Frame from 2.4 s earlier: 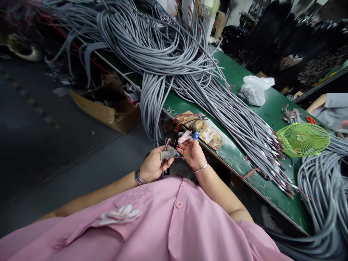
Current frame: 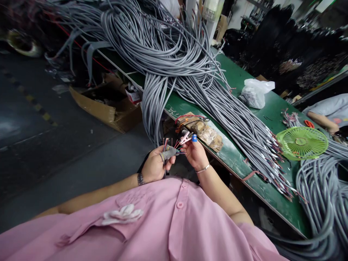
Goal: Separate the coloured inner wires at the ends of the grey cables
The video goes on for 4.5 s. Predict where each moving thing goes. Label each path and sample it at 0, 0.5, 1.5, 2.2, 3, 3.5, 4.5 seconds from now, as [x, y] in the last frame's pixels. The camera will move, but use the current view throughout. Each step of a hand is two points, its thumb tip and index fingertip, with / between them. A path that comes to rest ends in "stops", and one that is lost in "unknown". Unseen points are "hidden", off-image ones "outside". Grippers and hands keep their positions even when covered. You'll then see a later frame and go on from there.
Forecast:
grey cable with coloured inner wires: [167, 149] [167, 149] [166, 148] [166, 151] [171, 161] [166, 149] [173, 150]
left hand: [174, 150]/[173, 152] [174, 149]/[173, 151] [172, 148]/[171, 150] [171, 153]/[171, 154] [180, 164]/[178, 167] [174, 150]/[173, 151] [180, 151]/[180, 153]
right hand: [194, 134]/[185, 137] [193, 134]/[183, 137] [191, 136]/[185, 137] [192, 138]/[181, 146] [174, 154]/[176, 155] [196, 135]/[184, 141] [194, 132]/[184, 137]

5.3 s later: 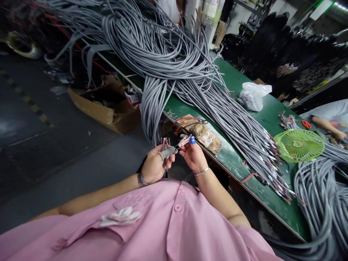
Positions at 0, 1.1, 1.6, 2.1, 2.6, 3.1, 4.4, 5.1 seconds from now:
grey cable with coloured inner wires: [166, 149] [171, 160] [169, 156] [166, 155] [165, 156] [163, 154] [171, 151] [168, 152]
left hand: [173, 149]/[172, 150] [179, 162]/[177, 167] [177, 159]/[175, 163] [173, 155]/[173, 158] [174, 157]/[173, 160] [170, 155]/[169, 157] [177, 154]/[177, 158] [175, 155]/[174, 158]
right hand: [191, 137]/[184, 140] [178, 155]/[179, 158] [177, 154]/[178, 156] [177, 151]/[178, 153] [174, 152]/[177, 154] [176, 155]/[176, 154] [191, 135]/[184, 140] [192, 137]/[184, 141]

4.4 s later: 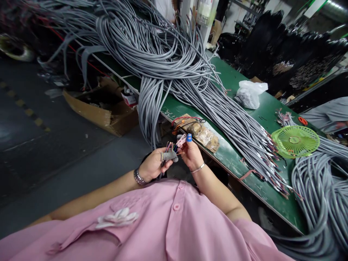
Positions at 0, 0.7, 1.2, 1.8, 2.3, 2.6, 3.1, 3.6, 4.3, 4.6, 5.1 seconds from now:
left hand: [175, 154]/[175, 157] [173, 154]/[172, 157] [173, 153]/[174, 157] [171, 153]/[171, 155] [174, 151]/[174, 153] [174, 152]/[174, 154] [171, 150]/[172, 151] stops

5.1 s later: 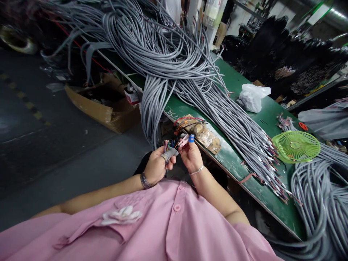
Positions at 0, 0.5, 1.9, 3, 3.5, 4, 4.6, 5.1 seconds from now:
grey cable with coloured inner wires: [167, 149] [163, 150] [165, 148] [167, 154] [172, 156] [172, 156] [172, 156] [165, 154]
left hand: [174, 151]/[174, 152] [170, 152]/[170, 153] [170, 150]/[173, 148] [174, 158]/[174, 155] [179, 161]/[178, 158] [179, 160]/[177, 157] [179, 159]/[177, 157] [174, 156]/[176, 153]
right hand: [190, 135]/[185, 138] [183, 152]/[180, 151] [191, 135]/[183, 140] [183, 155]/[181, 151] [182, 158]/[180, 153] [183, 157]/[182, 154] [184, 155]/[183, 154] [190, 154]/[190, 149]

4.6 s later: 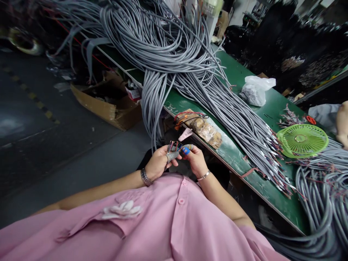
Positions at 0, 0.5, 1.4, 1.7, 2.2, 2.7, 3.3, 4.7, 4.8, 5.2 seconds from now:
grey cable with coloured inner wires: [172, 150] [165, 148] hidden hidden hidden hidden hidden hidden hidden hidden
grey cable with coloured inner wires: hidden hidden [175, 161] [172, 156] [170, 156] [172, 156] [169, 152] stops
left hand: [179, 153]/[177, 151] [175, 150]/[176, 147] [179, 160]/[176, 163] [177, 157]/[175, 159] [171, 157]/[171, 157] [175, 158]/[173, 158] [171, 152]/[171, 154] [169, 151]/[168, 153] stops
right hand: [184, 149]/[183, 149] [191, 149]/[190, 144] [180, 156]/[181, 156] [178, 152]/[179, 152] [172, 152]/[176, 151] [176, 151]/[177, 152] [176, 153]/[179, 155] [172, 156]/[176, 158] [172, 157]/[176, 158] [187, 148]/[183, 149]

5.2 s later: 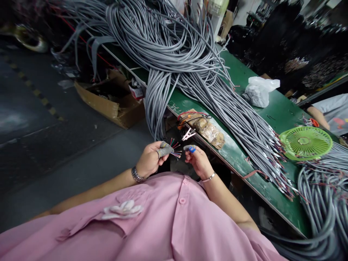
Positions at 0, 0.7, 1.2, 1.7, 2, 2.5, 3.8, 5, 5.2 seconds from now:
grey cable with coloured inner wires: [171, 151] [177, 148] [176, 149] [176, 148] [177, 149] [175, 149] [173, 147] [177, 155] [177, 157]
left hand: [171, 149]/[169, 153] [177, 146]/[177, 147] [177, 148]/[176, 149] [178, 146]/[176, 150] [179, 146]/[177, 149] [177, 147]/[174, 150] [175, 146]/[172, 149] [180, 157]/[178, 159] [181, 160]/[180, 162]
right hand: [190, 148]/[186, 149] [196, 129]/[186, 132] [200, 130]/[187, 135] [197, 132]/[190, 137] [195, 129]/[188, 133] [196, 130]/[188, 133] [195, 132]/[188, 133] [181, 149]/[182, 150] [178, 152]/[181, 154]

